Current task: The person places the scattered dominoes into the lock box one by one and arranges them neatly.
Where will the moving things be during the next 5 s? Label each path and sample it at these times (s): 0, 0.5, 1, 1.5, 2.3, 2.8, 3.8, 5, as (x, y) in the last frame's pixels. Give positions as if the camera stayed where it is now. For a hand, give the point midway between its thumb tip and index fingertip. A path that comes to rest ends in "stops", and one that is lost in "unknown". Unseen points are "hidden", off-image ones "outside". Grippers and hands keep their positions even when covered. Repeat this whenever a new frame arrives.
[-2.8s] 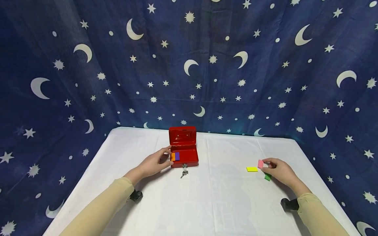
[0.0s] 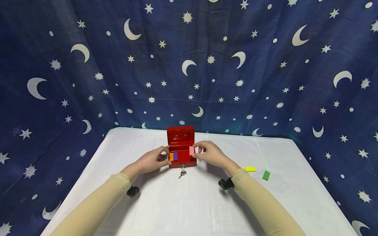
pink domino: (192, 151) (185, 152) (181, 153) (180, 155) stops
right hand: (194, 153) (187, 153) (183, 154) (183, 156) stops

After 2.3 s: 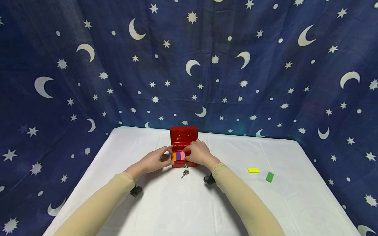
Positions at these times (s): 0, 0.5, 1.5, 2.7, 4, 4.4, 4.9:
right hand: (185, 157) (185, 157) (185, 157) (184, 156) (198, 152) (210, 152) (228, 155)

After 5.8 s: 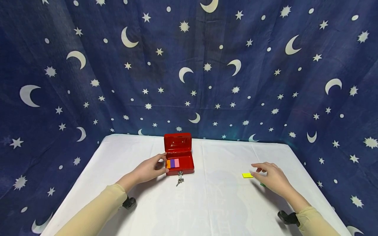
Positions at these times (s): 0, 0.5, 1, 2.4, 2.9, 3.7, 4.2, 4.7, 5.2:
green domino: (263, 185) (263, 185) (265, 181) (264, 181) (264, 181) (264, 181) (265, 176) (254, 168) (243, 165)
right hand: (253, 170) (264, 177) (267, 183) (269, 184) (269, 184) (269, 185) (269, 178) (258, 171) (246, 167)

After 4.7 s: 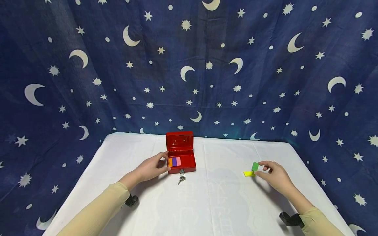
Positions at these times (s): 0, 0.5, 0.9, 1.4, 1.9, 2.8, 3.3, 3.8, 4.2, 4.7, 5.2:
green domino: (255, 167) (244, 164) (235, 161) (224, 159) (213, 157) (202, 156) (196, 156) (191, 156) (187, 156) (184, 158) (183, 158)
right hand: (259, 170) (247, 166) (238, 163) (226, 161) (216, 159) (204, 158) (198, 157) (193, 157) (189, 157) (186, 159) (185, 159)

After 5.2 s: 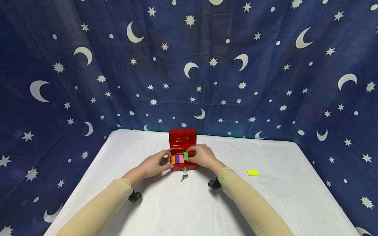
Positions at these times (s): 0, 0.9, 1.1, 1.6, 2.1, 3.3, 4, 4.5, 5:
right hand: (188, 157) (188, 160) (188, 160) (188, 160) (188, 160) (192, 155) (229, 157) (252, 163) (258, 173)

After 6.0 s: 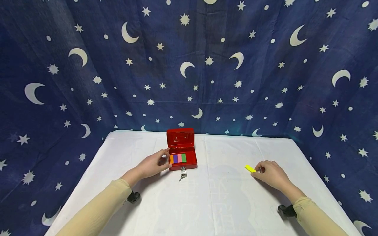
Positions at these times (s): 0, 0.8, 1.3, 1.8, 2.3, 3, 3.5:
right hand: (256, 175) (250, 171) stops

